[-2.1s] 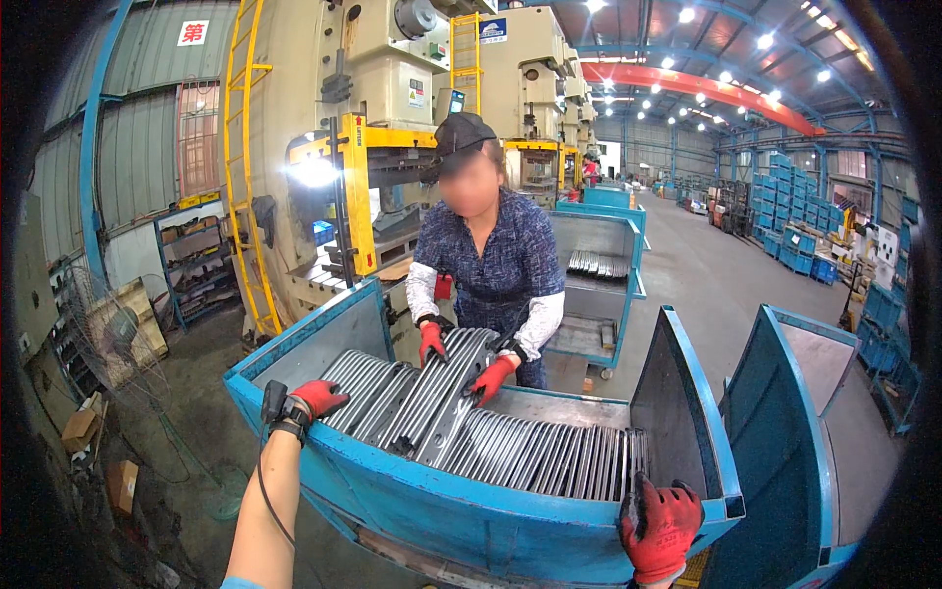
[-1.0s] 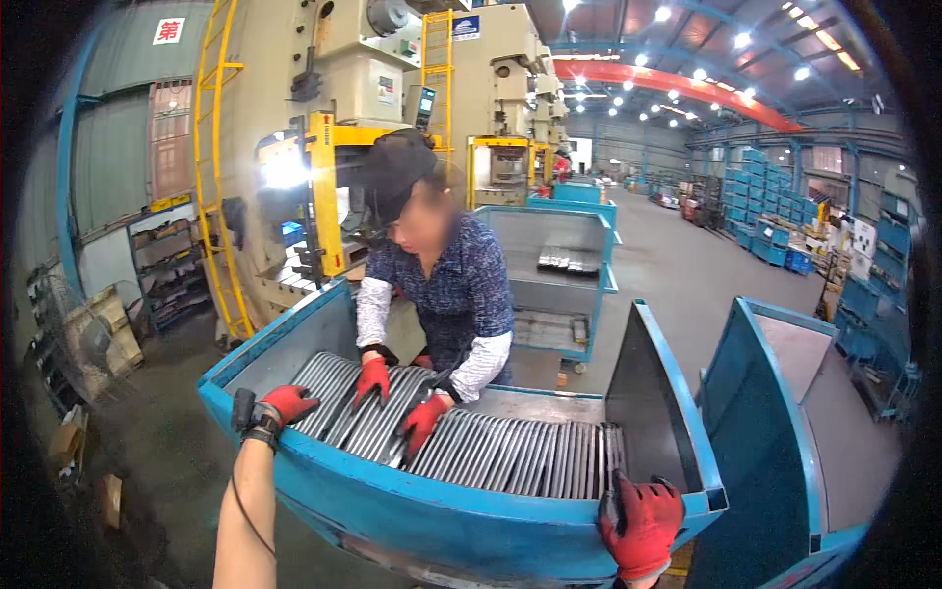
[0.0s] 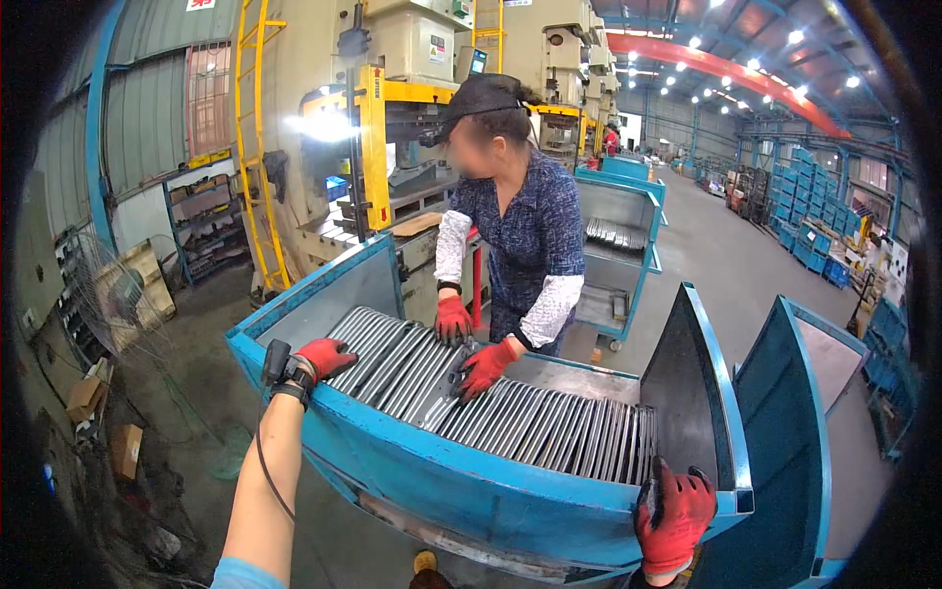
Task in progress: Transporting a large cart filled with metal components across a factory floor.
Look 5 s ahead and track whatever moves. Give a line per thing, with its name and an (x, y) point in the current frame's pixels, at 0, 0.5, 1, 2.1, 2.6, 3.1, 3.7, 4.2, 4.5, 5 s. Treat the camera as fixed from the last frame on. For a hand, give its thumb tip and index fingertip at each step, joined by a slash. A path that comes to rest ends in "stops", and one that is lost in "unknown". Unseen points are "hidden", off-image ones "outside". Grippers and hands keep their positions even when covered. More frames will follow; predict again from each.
left hand: (355, 359)/(341, 347) (356, 360)/(343, 347) (344, 369)/(328, 364) (328, 361)/(310, 349) (357, 354)/(346, 361) (363, 358)/(347, 361) (359, 346)/(348, 351) (341, 349)/(335, 356) (344, 343)/(339, 349) (347, 345)/(340, 341)
right hand: (644, 508)/(666, 465) (638, 507)/(663, 464) (663, 490)/(667, 471) (680, 465)/(680, 455) (665, 493)/(671, 463) (668, 486)/(670, 466) (656, 495)/(670, 470) (635, 493)/(659, 462) (634, 481)/(660, 459) (641, 466)/(661, 455)

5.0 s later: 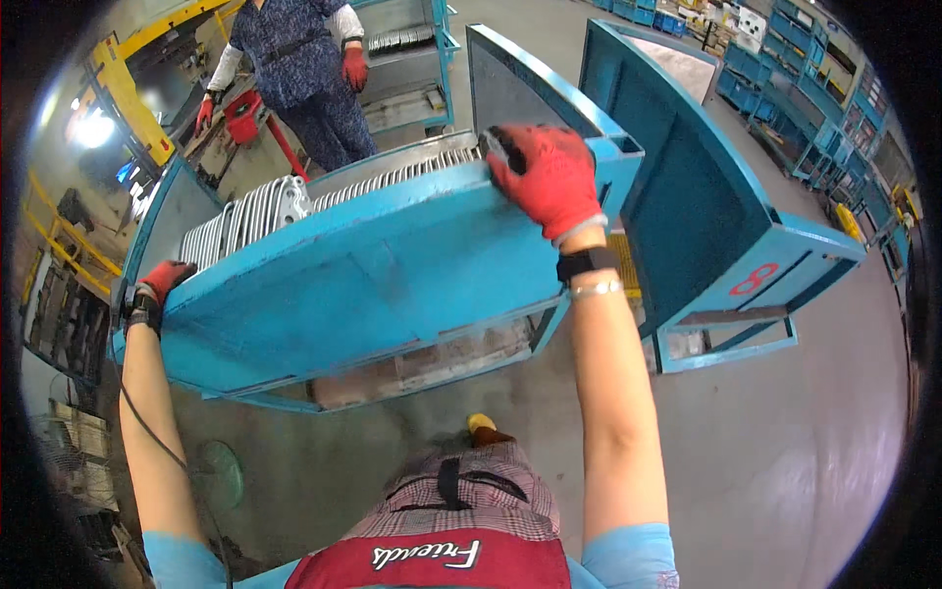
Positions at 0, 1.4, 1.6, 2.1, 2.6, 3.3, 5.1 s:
left hand: (188, 272)/(184, 275) (169, 257)/(171, 240) (172, 251)/(173, 232) (164, 270)/(166, 253) (190, 271)/(187, 278) (195, 256)/(195, 248) (217, 252)/(214, 263)
right hand: (484, 158)/(501, 141) (473, 175)/(486, 129) (483, 174)/(492, 130) (465, 209)/(494, 151) (501, 218)/(531, 151) (480, 221)/(528, 165) (620, 359)/(630, 337)

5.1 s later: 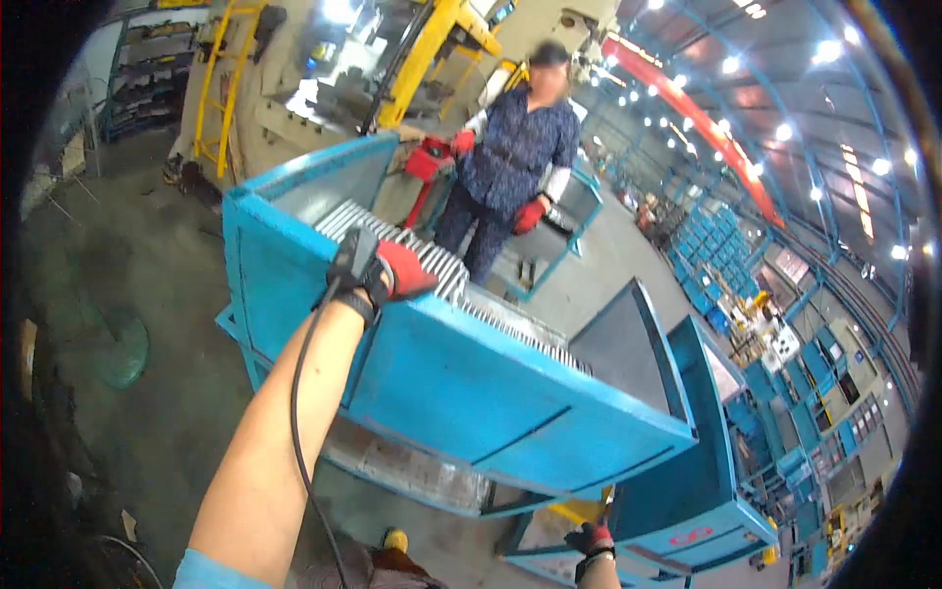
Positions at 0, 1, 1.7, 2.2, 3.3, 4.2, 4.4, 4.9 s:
left hand: (430, 279)/(398, 272) (366, 243)/(346, 247) (410, 280)/(381, 272) (414, 280)/(385, 271) (385, 280)/(348, 280) (369, 254)/(346, 229) (312, 238)/(297, 188) (249, 214)/(232, 201)
right hand: (564, 546)/(577, 535) (540, 504)/(546, 503) (544, 514)/(547, 510) (541, 508)/(533, 501) (572, 403)/(580, 382) (568, 407)/(588, 376) (571, 406)/(591, 377) (589, 401)/(601, 380)

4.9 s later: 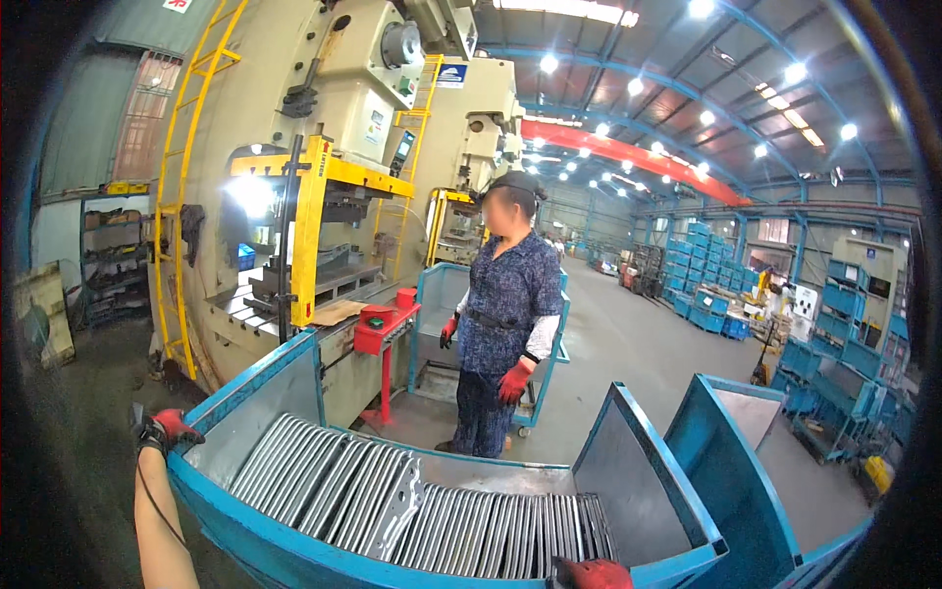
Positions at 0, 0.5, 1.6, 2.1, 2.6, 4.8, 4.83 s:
blue cart numbered 13 with metal parts: (427, 530) (425, 529) (366, 567) (329, 585) outside hidden hidden
left hand: (200, 442)/(187, 427) (204, 435)/(187, 417) (178, 512)/(154, 495) (170, 560)/(159, 549) unknown
right hand: (562, 586)/(569, 564) (558, 576)/(564, 560) (622, 573)/(626, 559) (636, 551)/(644, 541) outside/(660, 588) unknown

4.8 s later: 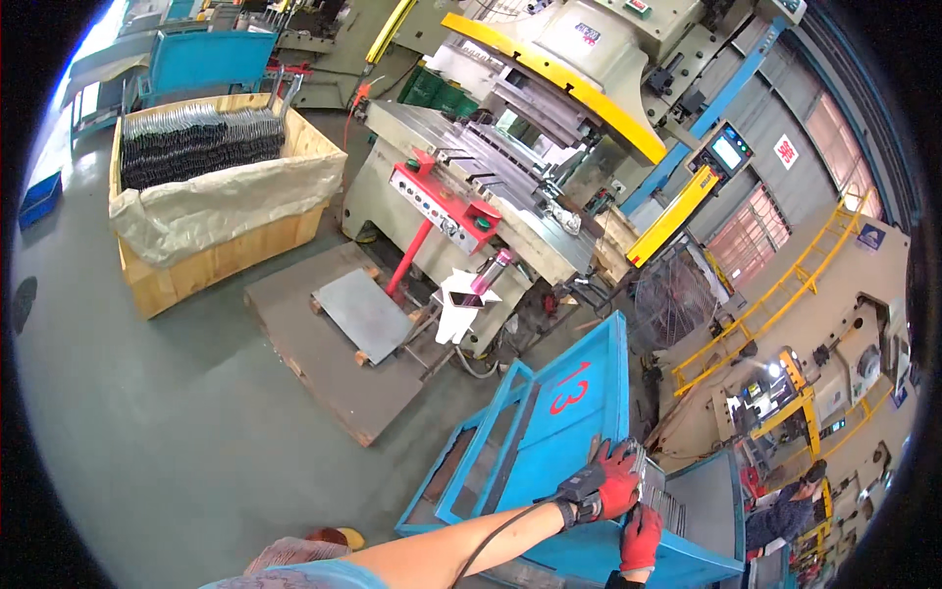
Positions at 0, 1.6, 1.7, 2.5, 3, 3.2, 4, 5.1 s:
blue cart numbered 13 with metal parts: (603, 486) (516, 577) (514, 581) outside hidden hidden hidden hidden
left hand: (633, 492)/(630, 478) (522, 419)/(511, 408) (519, 420)/(508, 408) (397, 492)/(387, 444) (303, 499)/(286, 451) (243, 521)/(234, 471) unknown
right hand: (636, 514)/(641, 505) outside outside unknown

